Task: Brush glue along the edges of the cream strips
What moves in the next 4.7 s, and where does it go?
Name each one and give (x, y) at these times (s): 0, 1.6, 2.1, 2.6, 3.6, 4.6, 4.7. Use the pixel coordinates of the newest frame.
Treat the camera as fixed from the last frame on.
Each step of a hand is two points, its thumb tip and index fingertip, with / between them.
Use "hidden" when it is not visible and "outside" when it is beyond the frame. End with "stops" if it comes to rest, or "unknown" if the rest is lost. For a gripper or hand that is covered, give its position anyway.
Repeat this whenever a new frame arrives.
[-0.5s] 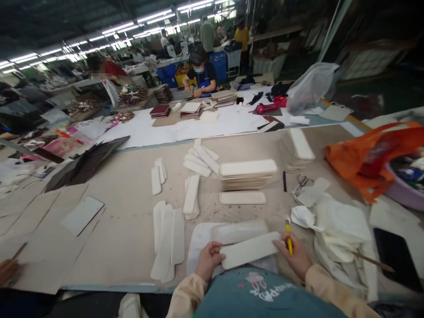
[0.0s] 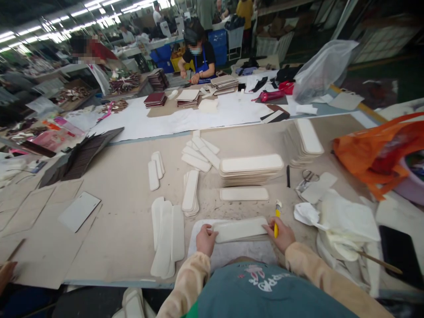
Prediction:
yellow-handled glue brush: (276, 225) hidden hidden (337, 219) (381, 239) (389, 236) (411, 238)
long cream strip with rounded corners: (240, 230) hidden hidden (279, 242) (315, 266) (330, 263) (323, 267)

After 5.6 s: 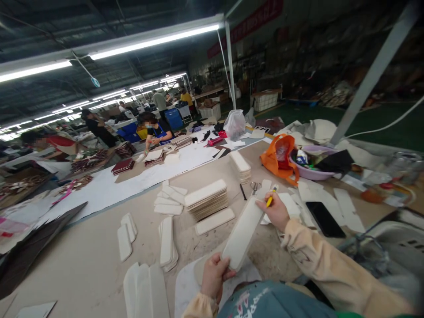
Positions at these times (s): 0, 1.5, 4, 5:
yellow-handled glue brush: (270, 199) (240, 208) (247, 224) (213, 263)
long cream strip with rounded corners: (244, 233) (215, 222) stops
left hand: (231, 257)/(231, 256) (198, 228)/(196, 232) (196, 261)/(191, 254) (206, 288)/(198, 264)
right hand: (257, 201)/(267, 199) (231, 212)/(237, 211) (244, 233)/(243, 232) (210, 264)/(210, 265)

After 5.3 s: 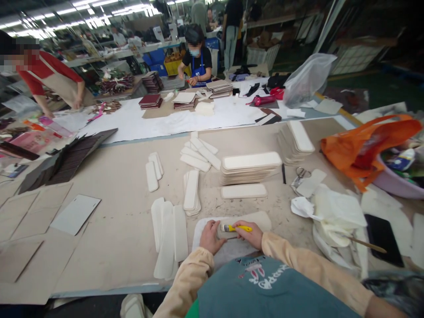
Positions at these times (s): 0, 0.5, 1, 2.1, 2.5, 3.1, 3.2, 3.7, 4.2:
yellow-handled glue brush: (237, 228) (266, 224) (259, 226) (279, 218) (236, 232) (278, 225) (283, 227) (254, 234) (256, 232)
right hand: (237, 229)/(233, 228) (263, 223)/(259, 222) (259, 226)/(255, 225) (276, 218)/(273, 217) (238, 233)/(234, 232) (278, 226)/(273, 225) (280, 228)/(276, 225) (257, 237)/(250, 233) (257, 236)/(252, 233)

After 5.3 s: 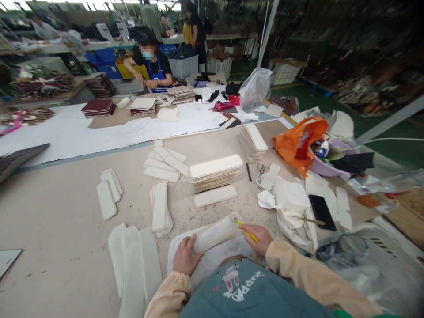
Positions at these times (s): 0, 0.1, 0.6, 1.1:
yellow-handled glue brush: (246, 231) (249, 230) (248, 236) (219, 236)
right hand: (243, 233)/(237, 229) (247, 233)/(241, 229) (245, 240)/(239, 236) (219, 239)/(214, 238)

